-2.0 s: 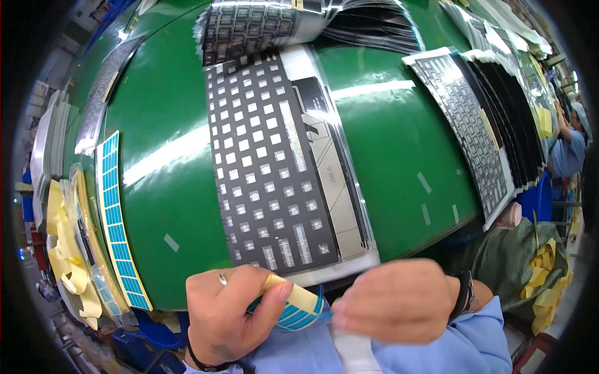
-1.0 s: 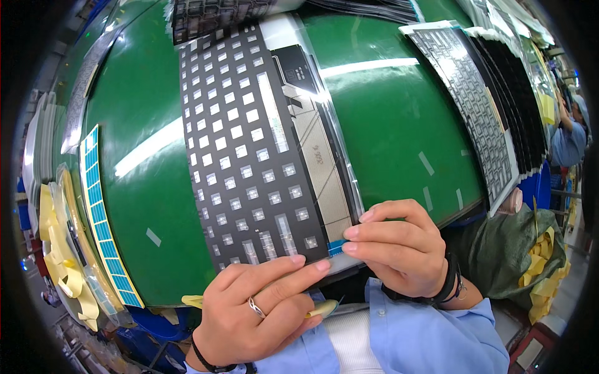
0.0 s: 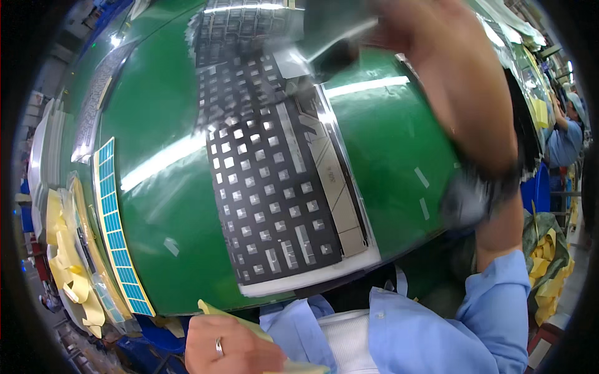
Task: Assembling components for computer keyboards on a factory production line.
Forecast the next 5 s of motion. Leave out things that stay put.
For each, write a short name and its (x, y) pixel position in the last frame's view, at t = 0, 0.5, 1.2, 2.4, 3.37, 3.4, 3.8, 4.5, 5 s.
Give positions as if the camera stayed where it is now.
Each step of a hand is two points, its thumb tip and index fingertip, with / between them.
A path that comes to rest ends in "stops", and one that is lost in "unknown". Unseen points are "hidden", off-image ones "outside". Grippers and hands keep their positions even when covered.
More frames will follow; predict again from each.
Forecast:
yellow backing sheet with blue stickers: (251, 330) (265, 286) (306, 315) (339, 311) (272, 337) (269, 341) (133, 287) hidden hidden
black keyboard panel in clear film: (271, 70) (256, 38) (256, 38) (256, 38) (256, 38) (256, 38) hidden hidden hidden
black keyboard panel in clear film: (281, 182) (281, 182) (281, 182) (281, 182) (279, 166) (275, 168) outside (270, 16) (292, 13)
fanned stack of black keyboard panels: (314, 23) (314, 23) (314, 23) (314, 23) (314, 23) (314, 23) (314, 23) outside outside
small blue sticker: hidden hidden (364, 262) (355, 254) (373, 244) (373, 242) hidden hidden hidden
left hand: outside/(281, 358) (229, 264)/(234, 268) (286, 296)/(274, 296) (339, 308)/(316, 308) (235, 348)/(242, 333) (231, 350)/(240, 335) (78, 242)/(107, 253) (250, 6)/outside (270, 4)/outside
right hand: (364, 44)/(348, 8) (311, 283)/(292, 262) (385, 270)/(377, 259) (377, 263)/(369, 252) (375, 250)/(370, 229) (376, 246)/(370, 227) outside (340, 45)/(343, 43) (335, 27)/(313, 46)

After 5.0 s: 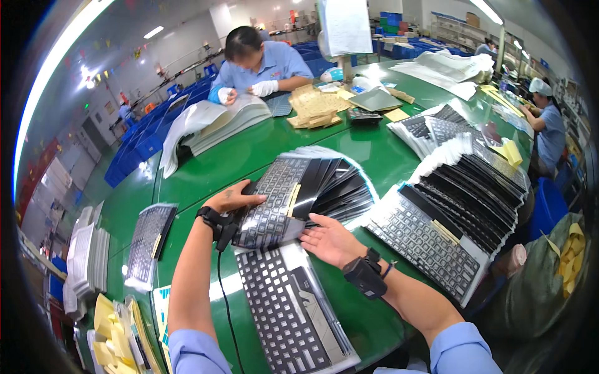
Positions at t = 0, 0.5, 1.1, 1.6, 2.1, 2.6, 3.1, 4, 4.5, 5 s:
black keyboard panel in clear film: (279, 198) (268, 200) (272, 206) (348, 245) hidden hidden hidden hidden hidden hidden
fanned stack of black keyboard panels: (309, 192) (307, 189) (307, 185) (360, 217) (364, 252) (385, 243) (375, 246) (383, 244) (366, 251) (384, 264)
left hand: (262, 198)/(245, 184) (256, 192)/(245, 186) (264, 190)/(255, 212) (323, 257)/(322, 269) (385, 298)/(380, 284) (366, 267)/(378, 224) (351, 264)/(365, 200) (319, 241)/(336, 189) (268, 175)/(313, 184) (277, 187)/(319, 196)
right hand: (306, 215)/(299, 225) (285, 194)/(281, 203) (294, 191)/(281, 199) (370, 228)/(375, 231) (406, 289)/(389, 242) (411, 270)/(405, 231) (400, 290)/(398, 233) (425, 289)/(434, 276) (414, 293)/(437, 260) (432, 315)/(448, 297)

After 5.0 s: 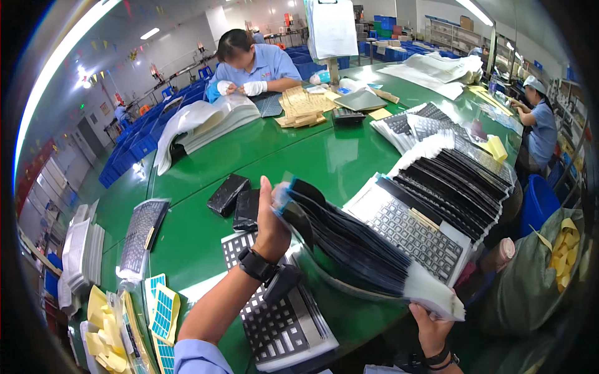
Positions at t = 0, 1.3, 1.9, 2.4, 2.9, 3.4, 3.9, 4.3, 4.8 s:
left hand: (260, 179)/(298, 188) (267, 255)/(266, 249) (308, 237)/(302, 212) (285, 215)/(279, 201) (271, 234)/(281, 221) (267, 221)/(291, 216) (299, 189)/(301, 178) (292, 204)/(290, 190) (271, 169)/(293, 175)
right hand: (410, 304)/(427, 287) (404, 308)/(422, 287) (402, 309)/(418, 288) (398, 310)/(412, 290) stops

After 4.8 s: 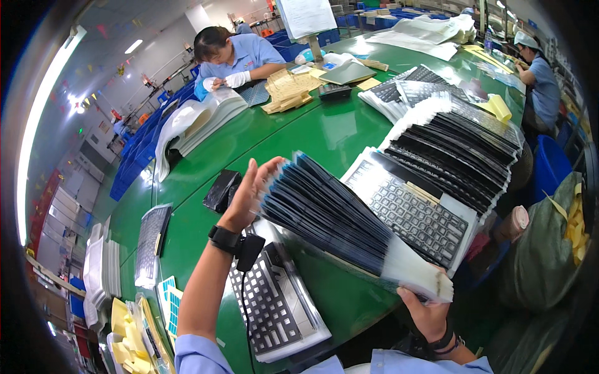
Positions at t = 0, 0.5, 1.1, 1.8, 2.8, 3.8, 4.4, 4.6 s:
fanned stack of black keyboard panels: (348, 229) (349, 240) (348, 239) (411, 203) stops
black plastic-wrapped block: (242, 197) (242, 197) (242, 197) (242, 197) (250, 198) (246, 217) stops
left hand: (251, 159)/(280, 160) (239, 219)/(275, 200) (283, 233)/(283, 211) (342, 177)/(326, 182) (253, 200)/(235, 189) (289, 186)/(287, 174) (315, 311)/(320, 266) (219, 358)/(218, 327)
right hand: (400, 290)/(415, 268) (398, 290)/(415, 268) (392, 290)/(402, 271) (452, 233)/(446, 226) (323, 351)/(307, 317) (307, 343)/(288, 318) (352, 373)/(384, 322) unknown

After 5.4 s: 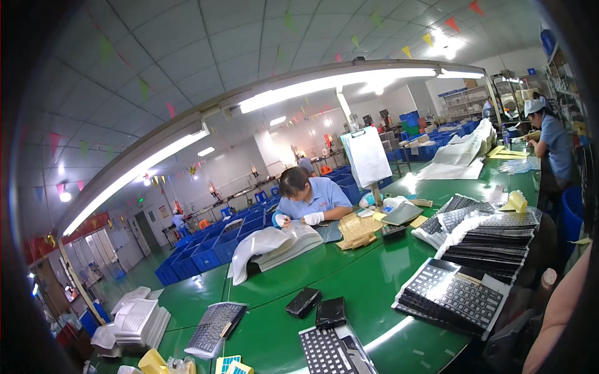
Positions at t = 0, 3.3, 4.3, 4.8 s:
yellow backing sheet with blue stickers: (240, 368) outside outside outside
left hand: (157, 288)/(163, 247) outside outside outside

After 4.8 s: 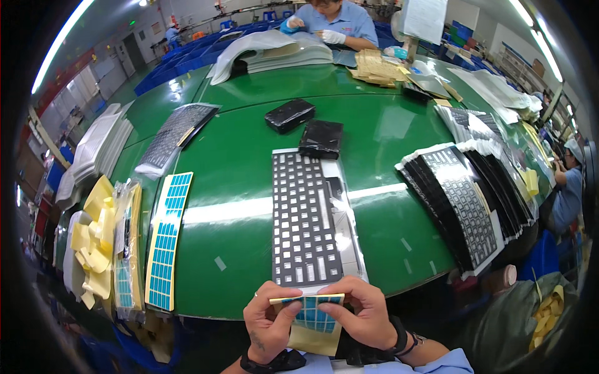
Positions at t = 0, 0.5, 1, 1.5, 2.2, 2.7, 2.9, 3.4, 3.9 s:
yellow backing sheet with blue stickers: (312, 321) (307, 319) (308, 335) (317, 339) (331, 319) (328, 322) (328, 323) (331, 320) (333, 316)
left hand: (296, 305)/(294, 296) (296, 305)/(286, 297) (308, 333)/(300, 317) (336, 334)/(322, 320) (333, 324)/(319, 317) (329, 326)/(314, 322) (329, 326)/(316, 323) (330, 325)/(319, 318) (329, 321)/(320, 313)
right hand: (319, 312)/(316, 296) (315, 312)/(321, 309) (332, 331)/(336, 303) (353, 330)/(340, 324) (358, 293)/(353, 282) (358, 297)/(351, 286) (359, 297)/(351, 286) (356, 295)/(354, 271) (356, 297)/(351, 265)

